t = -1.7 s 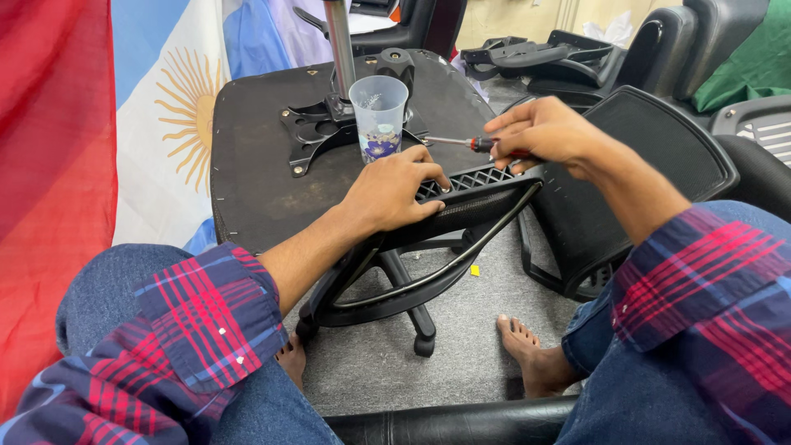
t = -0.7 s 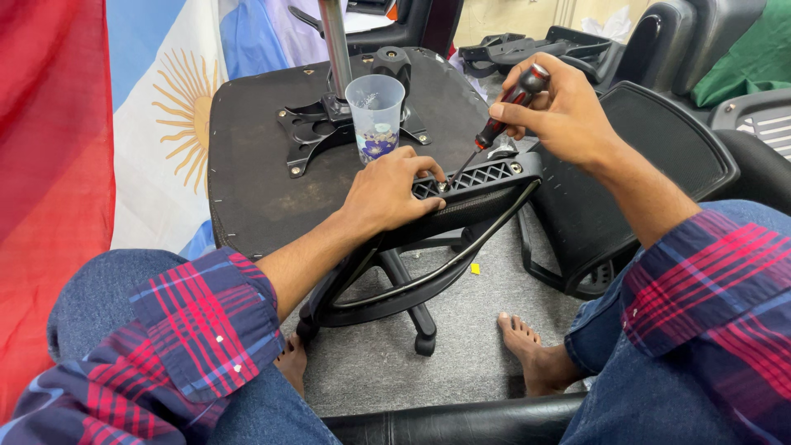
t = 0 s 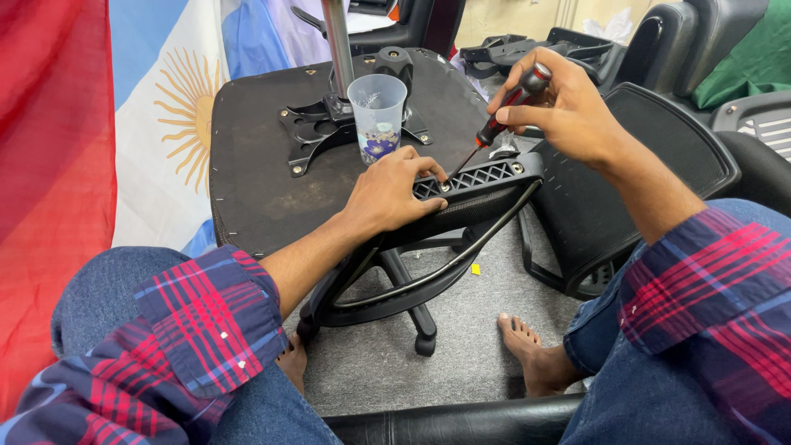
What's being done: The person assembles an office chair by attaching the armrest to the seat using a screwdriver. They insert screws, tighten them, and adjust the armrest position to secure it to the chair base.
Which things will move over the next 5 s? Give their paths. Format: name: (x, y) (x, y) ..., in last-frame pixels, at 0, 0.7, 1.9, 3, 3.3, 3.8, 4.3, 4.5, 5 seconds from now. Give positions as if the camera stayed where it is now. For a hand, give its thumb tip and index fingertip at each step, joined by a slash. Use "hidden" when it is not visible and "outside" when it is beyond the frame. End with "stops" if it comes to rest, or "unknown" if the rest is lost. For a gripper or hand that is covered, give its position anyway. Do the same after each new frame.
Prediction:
red and black screwdriver: (493, 127) (471, 118) (464, 126) (461, 125) (462, 127) (468, 124) (467, 124) (469, 121) (461, 122)
left hand: (442, 207)/(440, 179) (475, 132)/(450, 98) (467, 133)/(467, 115) (458, 128)/(464, 115) (474, 151)/(458, 123) (473, 137)/(463, 122) (477, 145)/(462, 123) (478, 138)/(469, 128) (472, 147)/(464, 118)
right hand: (501, 114)/(510, 88) (434, 112)/(468, 83) (485, 78)/(459, 76) (476, 73)/(458, 69) (460, 89)/(476, 83) (470, 86)/(462, 84) (470, 89)/(483, 83) (467, 89)/(475, 76) (472, 85)/(468, 76)

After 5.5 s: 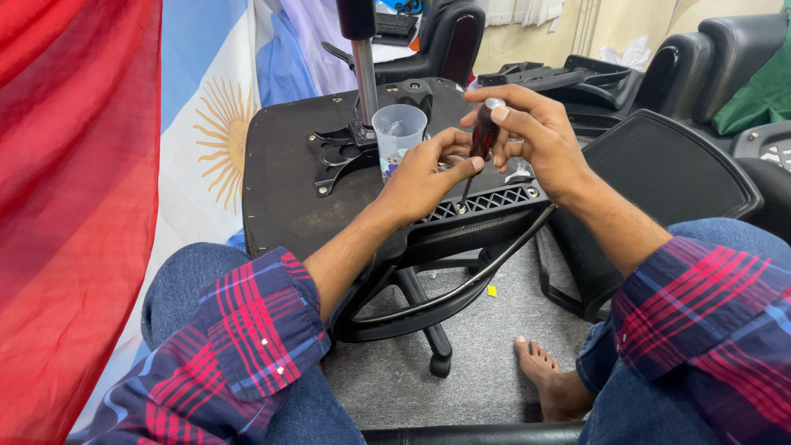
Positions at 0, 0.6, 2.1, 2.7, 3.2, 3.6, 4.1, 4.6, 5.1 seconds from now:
left hand: (482, 164)/(479, 149) (487, 163)/(478, 154) (477, 162)/(473, 124) (474, 150)/(477, 137) (485, 167)/(486, 155) (477, 183)/(483, 159) (474, 190)/(477, 191) (485, 191)/(472, 168) (499, 171)/(477, 150)
right hand: (497, 109)/(473, 98) (490, 115)/(475, 106) (492, 105)/(483, 101) (498, 104)/(474, 98) (481, 111)/(482, 105) (481, 109)/(477, 99) (484, 112)/(473, 105) (478, 117)/(490, 109) (478, 117)/(476, 120)

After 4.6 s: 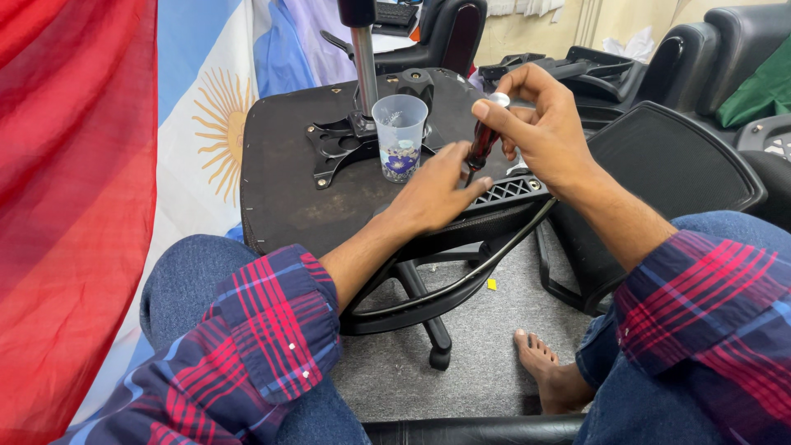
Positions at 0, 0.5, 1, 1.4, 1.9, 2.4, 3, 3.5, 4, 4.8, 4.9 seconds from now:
red and black screwdriver: (481, 146) (492, 144) (483, 138) (492, 138) (482, 140) (481, 137) (492, 147) (483, 139) (487, 147) (502, 142) (495, 144)
left hand: (488, 184)/(475, 159) (503, 163)/(480, 141) (492, 153)/(490, 125) (493, 152)/(483, 131) (493, 159)/(486, 144) (477, 154)/(471, 135) (480, 185)/(486, 148) (474, 158)/(483, 146) (480, 165)/(493, 156) (385, 173)/(361, 145) (399, 175)/(364, 139)
right hand: (483, 107)/(495, 99) (483, 107)/(481, 110) (493, 100)/(487, 102) (493, 100)/(493, 92) (479, 109)/(492, 101) (489, 107)/(482, 79) (484, 107)/(491, 108) (502, 89)/(489, 89) (486, 103)/(471, 107) (526, 87)/(511, 99) (518, 92)/(501, 107)

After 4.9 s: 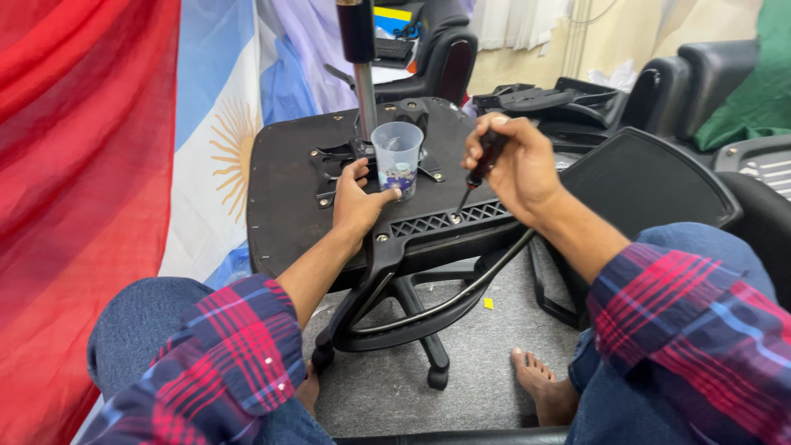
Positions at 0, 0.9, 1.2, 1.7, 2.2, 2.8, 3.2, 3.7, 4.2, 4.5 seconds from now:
clear plastic cup with purple flower print: (397, 161) (421, 137) (428, 139) (426, 107) (420, 115) (391, 138) (408, 144) (391, 165) (380, 168) (381, 171)
left hand: (395, 195)/(363, 162) (385, 155)/(390, 138) (372, 155)/(405, 146) (392, 143)/(421, 113) (381, 142)/(415, 118) (390, 155)/(391, 138) (412, 165)/(400, 150) (409, 194)/(381, 160) (389, 193)/(348, 162) (405, 193)/(402, 184)
right hand: (500, 120)/(485, 133) (500, 114)/(482, 131) (502, 116)/(489, 130) (500, 111)/(487, 124) (471, 146)/(509, 142) (474, 149)/(481, 146) (482, 148)/(490, 131) (492, 153)/(487, 139) (483, 155)/(485, 141) (478, 142)/(505, 142)

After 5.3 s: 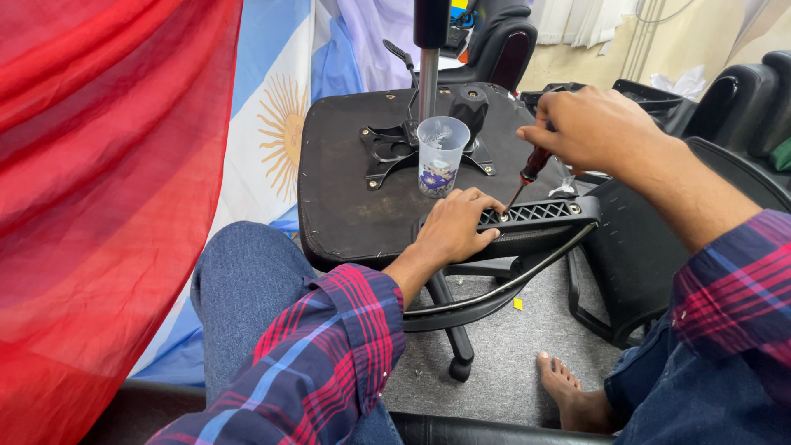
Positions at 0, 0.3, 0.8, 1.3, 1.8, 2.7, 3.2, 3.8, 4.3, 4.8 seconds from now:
red and black screwdriver: (534, 164) (532, 168) (539, 166) (572, 157) (582, 158) (571, 237) (575, 239) (578, 236) (587, 190) (557, 156)
black office chair seat assembly: (412, 173) (411, 175) (411, 171) (415, 176) (417, 174) (422, 180) (428, 174) (425, 173) (424, 174) (417, 171)
left hand: (494, 236)/(501, 211) (495, 238)/(498, 214) (495, 242)/(504, 211) (502, 230)/(505, 201) (501, 230)/(494, 197) (438, 202)/(421, 198) (340, 193)/(298, 201) (342, 189)/(299, 197) (434, 187)/(434, 182) (490, 218)/(486, 188)
right hand: (525, 137)/(550, 135) (535, 156)/(538, 137) (536, 138)/(554, 129) (589, 120)/(590, 135) (607, 156)/(601, 171) (522, 220)/(516, 232) (529, 217)/(523, 228) (544, 217)/(549, 238) (563, 199)/(556, 215) (580, 140)/(591, 125)

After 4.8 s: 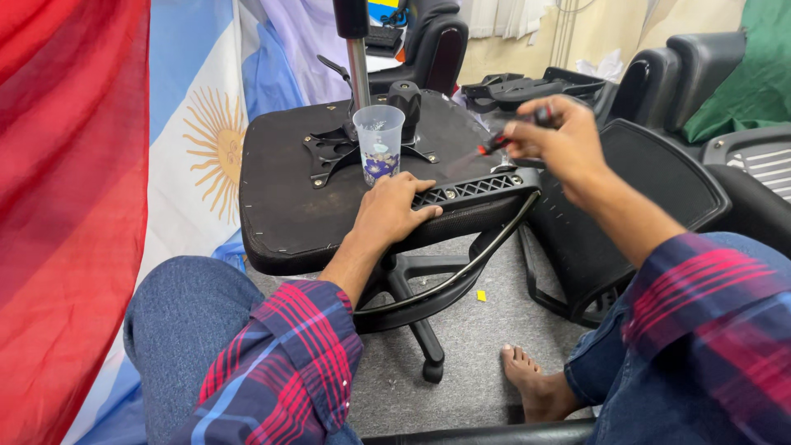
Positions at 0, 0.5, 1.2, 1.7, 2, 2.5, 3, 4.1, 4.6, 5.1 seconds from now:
red and black screwdriver: (494, 143) (503, 137) (477, 142) (478, 145) (477, 146) (478, 145) (466, 144) (466, 146) (456, 141) (463, 150)
left hand: (439, 212)/(432, 182) (436, 216)/(427, 189) (428, 225)/(423, 195) (425, 222)/(420, 193) (429, 222)/(437, 199) (443, 204)/(437, 198) (451, 203)/(439, 196) (463, 176)/(454, 159) (464, 178)/(447, 135) (460, 168)/(461, 153)
right hand: (513, 126)/(521, 111) (519, 105)/(529, 101) (484, 112)/(491, 101) (484, 113)/(493, 104) (485, 112)/(493, 103) (481, 117)/(490, 101) (462, 121)/(453, 75) (454, 119)/(462, 105) (455, 127)/(457, 105) (462, 125)/(448, 103)

